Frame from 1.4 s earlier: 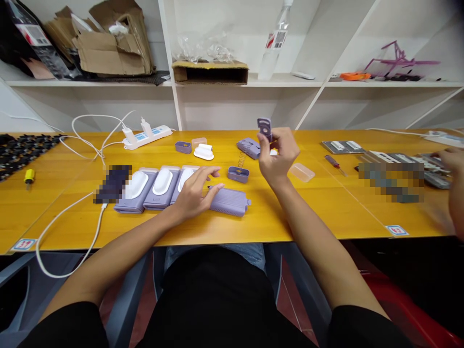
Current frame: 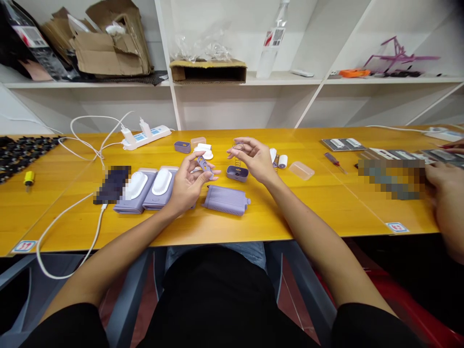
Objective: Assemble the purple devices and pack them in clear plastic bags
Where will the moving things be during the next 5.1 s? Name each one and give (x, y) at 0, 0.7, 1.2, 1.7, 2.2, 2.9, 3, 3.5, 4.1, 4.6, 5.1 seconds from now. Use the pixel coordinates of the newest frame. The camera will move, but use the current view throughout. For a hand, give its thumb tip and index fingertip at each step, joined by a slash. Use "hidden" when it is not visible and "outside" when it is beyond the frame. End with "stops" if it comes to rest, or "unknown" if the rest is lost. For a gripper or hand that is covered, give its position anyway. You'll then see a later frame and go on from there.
small flat purple plate: (204, 166) (206, 167) (207, 167) (209, 167) (212, 169) (208, 167) (208, 167) (212, 171) (215, 172) (215, 173) (216, 177)
purple base cap with coil spring: (237, 173) (230, 180) (232, 177) (235, 172) (234, 172) (253, 167) (253, 166) hidden hidden hidden hidden
left hand: (212, 172)/(205, 154) (215, 175)/(209, 156) (215, 177)/(211, 155) (218, 178)/(212, 157) (222, 182)/(217, 158) (219, 176)/(212, 158) (220, 176)/(212, 158) (224, 181)/(216, 162) (224, 189)/(221, 160) (220, 183)/(224, 172) (216, 175)/(219, 184)
right hand: (230, 151)/(235, 144) (217, 171)/(209, 160) (216, 172)/(209, 164) (220, 176)/(219, 167) (220, 177)/(219, 171) (217, 178)/(213, 172) (217, 180)/(213, 172) (218, 184)/(218, 177) (217, 184)/(217, 176) stops

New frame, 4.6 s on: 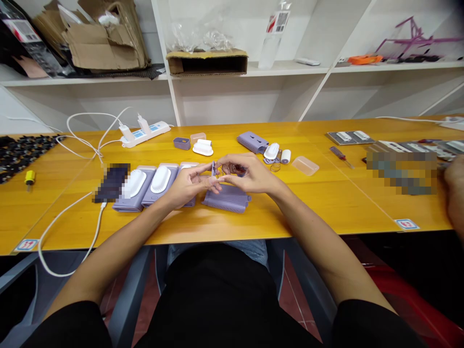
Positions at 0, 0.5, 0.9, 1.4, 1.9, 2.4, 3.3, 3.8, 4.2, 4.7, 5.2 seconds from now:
left hand: (219, 180)/(223, 168) (214, 172)/(218, 181) (216, 174)/(219, 177) (217, 181)/(219, 170) (223, 186)/(218, 169) (223, 185)/(217, 172) (221, 195)/(220, 164) (222, 184)/(219, 167) (223, 184)/(219, 166) (222, 189)/(218, 166) (223, 183)/(225, 182)

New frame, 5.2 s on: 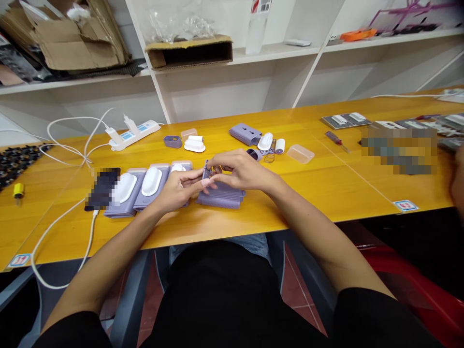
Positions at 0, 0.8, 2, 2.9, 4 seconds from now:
purple base cap with coil spring: (254, 155) (251, 157) (249, 165) stops
left hand: (213, 182)/(217, 179) (208, 177)/(210, 186) (202, 170)/(204, 181) (211, 168)/(207, 181) (208, 168)/(208, 177)

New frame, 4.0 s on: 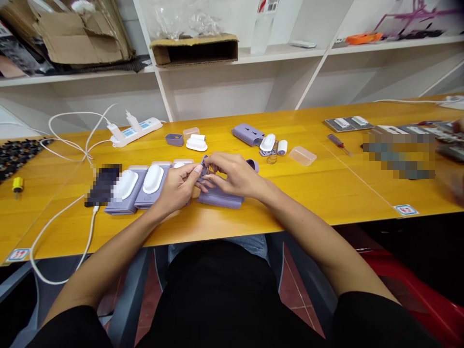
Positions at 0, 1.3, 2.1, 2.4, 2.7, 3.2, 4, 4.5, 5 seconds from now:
small flat purple plate: (204, 169) (203, 172) (194, 163) (192, 160) (190, 158) (191, 157) (197, 163) (200, 165) (201, 168)
purple base cap with coil spring: (252, 166) (252, 166) (238, 177) (230, 176) (230, 171) (246, 162) (224, 208) (226, 208) (225, 213)
left hand: (211, 167)/(210, 176) (206, 175)/(206, 181) (200, 160)/(194, 166) (194, 158)/(192, 164) (195, 157)/(192, 161) (198, 157)/(194, 154) (203, 164)/(200, 162) (205, 170)/(201, 165) (206, 171)/(202, 174)
right hand: (207, 175)/(204, 172) (203, 179)/(202, 171) (196, 199)/(192, 206) (195, 196)/(195, 199) (201, 186)/(200, 182) (201, 168)/(200, 159) (193, 172)/(205, 169) (197, 172)/(208, 171) (205, 176)/(210, 173)

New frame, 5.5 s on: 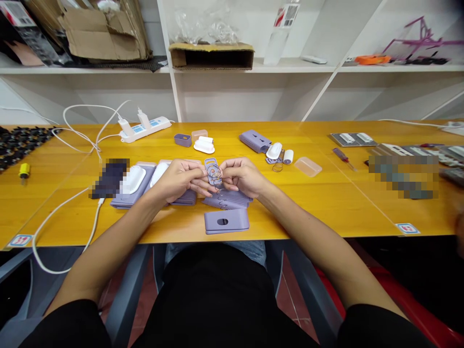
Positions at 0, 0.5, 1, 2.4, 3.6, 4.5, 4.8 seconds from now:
small flat purple plate: (214, 172) (216, 168) (218, 162) (211, 182) (211, 178) stops
purple base cap with coil spring: (226, 221) (228, 211) (243, 204) (167, 145) (172, 155) (169, 149) (167, 150)
left hand: (214, 175)/(210, 178) (217, 171)/(216, 175) (222, 183)/(219, 151) (218, 160)/(212, 177) unknown
right hand: (217, 178)/(222, 177) (221, 172)/(224, 172) (222, 167)/(225, 167) (214, 186)/(221, 185) (211, 181)/(212, 177) (209, 181)/(212, 179) (208, 177)/(210, 175)

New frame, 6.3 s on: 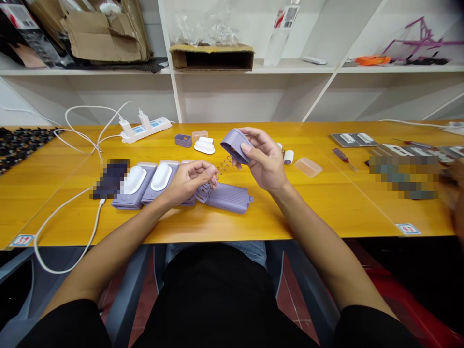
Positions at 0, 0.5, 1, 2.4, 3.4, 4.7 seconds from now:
small flat purple plate: (203, 191) (206, 165) (203, 158) (236, 132) (249, 150) (224, 149)
purple base cap with coil spring: (237, 146) (249, 143) (251, 144) (277, 135) (283, 135) (273, 138)
ribbed purple device body: (229, 198) (229, 198) (229, 198) (232, 186) (211, 163) (202, 154)
left hand: (218, 169)/(216, 176) (208, 157)/(210, 159) (206, 157)/(211, 153) (232, 204)/(232, 169) (212, 174)/(207, 151) (196, 166)/(202, 139)
right hand: (240, 146)/(239, 133) (250, 138)/(248, 140) (252, 134)/(250, 141) (287, 118)/(274, 130) (293, 119)/(279, 133) (284, 120)/(273, 133)

